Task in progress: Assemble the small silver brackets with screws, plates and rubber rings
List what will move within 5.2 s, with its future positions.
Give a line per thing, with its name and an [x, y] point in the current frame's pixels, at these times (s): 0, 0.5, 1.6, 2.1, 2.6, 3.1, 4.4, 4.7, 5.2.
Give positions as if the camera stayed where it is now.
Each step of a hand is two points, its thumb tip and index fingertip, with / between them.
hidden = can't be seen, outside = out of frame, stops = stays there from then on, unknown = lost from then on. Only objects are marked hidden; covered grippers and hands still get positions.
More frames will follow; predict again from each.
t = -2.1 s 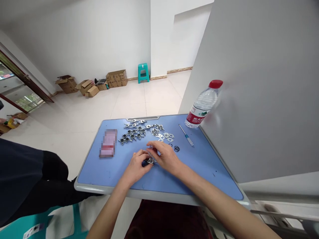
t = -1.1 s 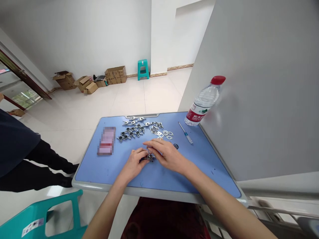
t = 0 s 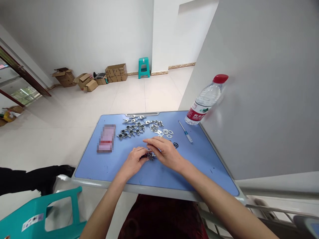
small red-tinted screwdriver: [149, 147] [149, 147] [151, 147] stops
right hand: [150, 145]/[142, 142] [149, 144]/[143, 143] [154, 144]/[145, 144] [155, 142]/[149, 143] [156, 146]/[149, 148] [158, 147]/[151, 150] [153, 143]/[150, 146] [156, 144]/[148, 141] [156, 144]/[147, 143]

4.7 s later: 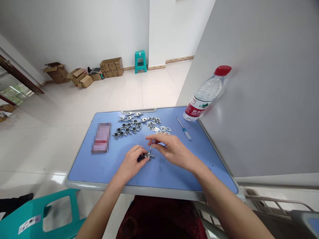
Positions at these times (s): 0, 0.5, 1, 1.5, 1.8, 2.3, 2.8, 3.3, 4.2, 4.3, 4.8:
small red-tinted screwdriver: [152, 146] [150, 147] [147, 147] [147, 147] [147, 148] [146, 148] [144, 149] [145, 147] stops
right hand: [153, 144]/[144, 140] [153, 143]/[143, 143] [150, 147]/[140, 148] [150, 147]/[141, 148] [150, 146]/[141, 148] [149, 147]/[142, 150] [146, 148]/[140, 150] [146, 148]/[137, 145] [145, 144]/[142, 142] [145, 144]/[142, 142] [148, 146]/[142, 147]

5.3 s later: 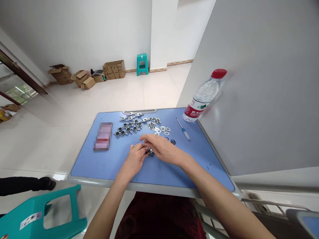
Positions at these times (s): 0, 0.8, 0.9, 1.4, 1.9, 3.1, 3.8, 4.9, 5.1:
small red-tinted screwdriver: [146, 143] [153, 139] [153, 139] [151, 142] [151, 143] [145, 143] stops
left hand: [146, 152]/[151, 153] [141, 153]/[149, 147] [144, 154]/[149, 147] [148, 151]/[148, 151] stops
right hand: [146, 143]/[140, 143] [152, 134]/[148, 131] [151, 135]/[148, 132] [149, 138]/[144, 136] [150, 140]/[145, 136] [148, 143]/[140, 143] [149, 143]/[140, 142] [147, 141]/[139, 136] [145, 141]/[137, 138]

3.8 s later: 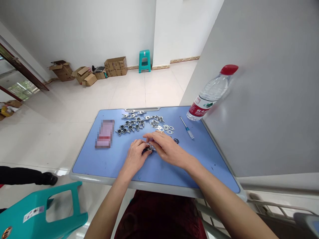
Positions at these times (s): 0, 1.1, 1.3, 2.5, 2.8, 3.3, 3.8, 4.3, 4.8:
small red-tinted screwdriver: [149, 141] [149, 140] [149, 141] [151, 139] [151, 139] [156, 135] hidden hidden hidden
left hand: [149, 150]/[150, 151] [150, 150]/[152, 150] [149, 149]/[151, 150] [147, 152]/[152, 149] [144, 152]/[150, 149] [143, 149]/[146, 151] [141, 148]/[145, 151] stops
right hand: [152, 141]/[143, 140] [151, 140]/[142, 135] [148, 140]/[140, 136] [149, 138]/[144, 132] [150, 137]/[146, 132] [158, 133]/[152, 135] [149, 147]/[146, 149] [149, 147]/[149, 151] [149, 147]/[149, 152]

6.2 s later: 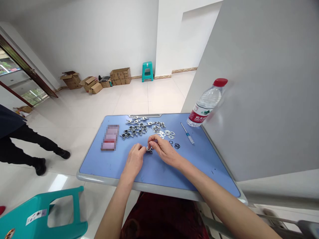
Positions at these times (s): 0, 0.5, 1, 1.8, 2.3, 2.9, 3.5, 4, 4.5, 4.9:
right hand: [150, 142]/[150, 145] [150, 143]/[149, 146] [147, 140]/[140, 137] [145, 142]/[139, 137] [145, 141]/[139, 138] [147, 142]/[142, 140] [148, 141]/[146, 140] [149, 140]/[144, 138] [149, 140]/[144, 137] [147, 142]/[143, 142]

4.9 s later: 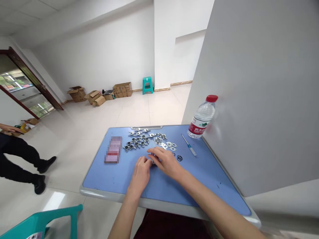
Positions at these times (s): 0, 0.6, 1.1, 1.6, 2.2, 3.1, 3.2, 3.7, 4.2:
small red-tinted screwdriver: [152, 155] [153, 155] [155, 154] [152, 154] [153, 155] [152, 154] [153, 154] [158, 152] [158, 152]
left hand: [149, 162]/[154, 167] [148, 163]/[153, 169] [148, 164]/[153, 170] [148, 163]/[153, 170] [148, 163]/[153, 169] [148, 164]/[153, 170] [148, 164]/[153, 170] [149, 164]/[154, 162] [148, 163]/[154, 160]
right hand: [150, 155]/[147, 154] [153, 155]/[147, 152] [155, 153]/[150, 152] [154, 155]/[146, 149] [152, 154]/[148, 153] [155, 155]/[146, 151] [154, 154]/[148, 151] [158, 149]/[155, 145] [158, 149]/[155, 146]

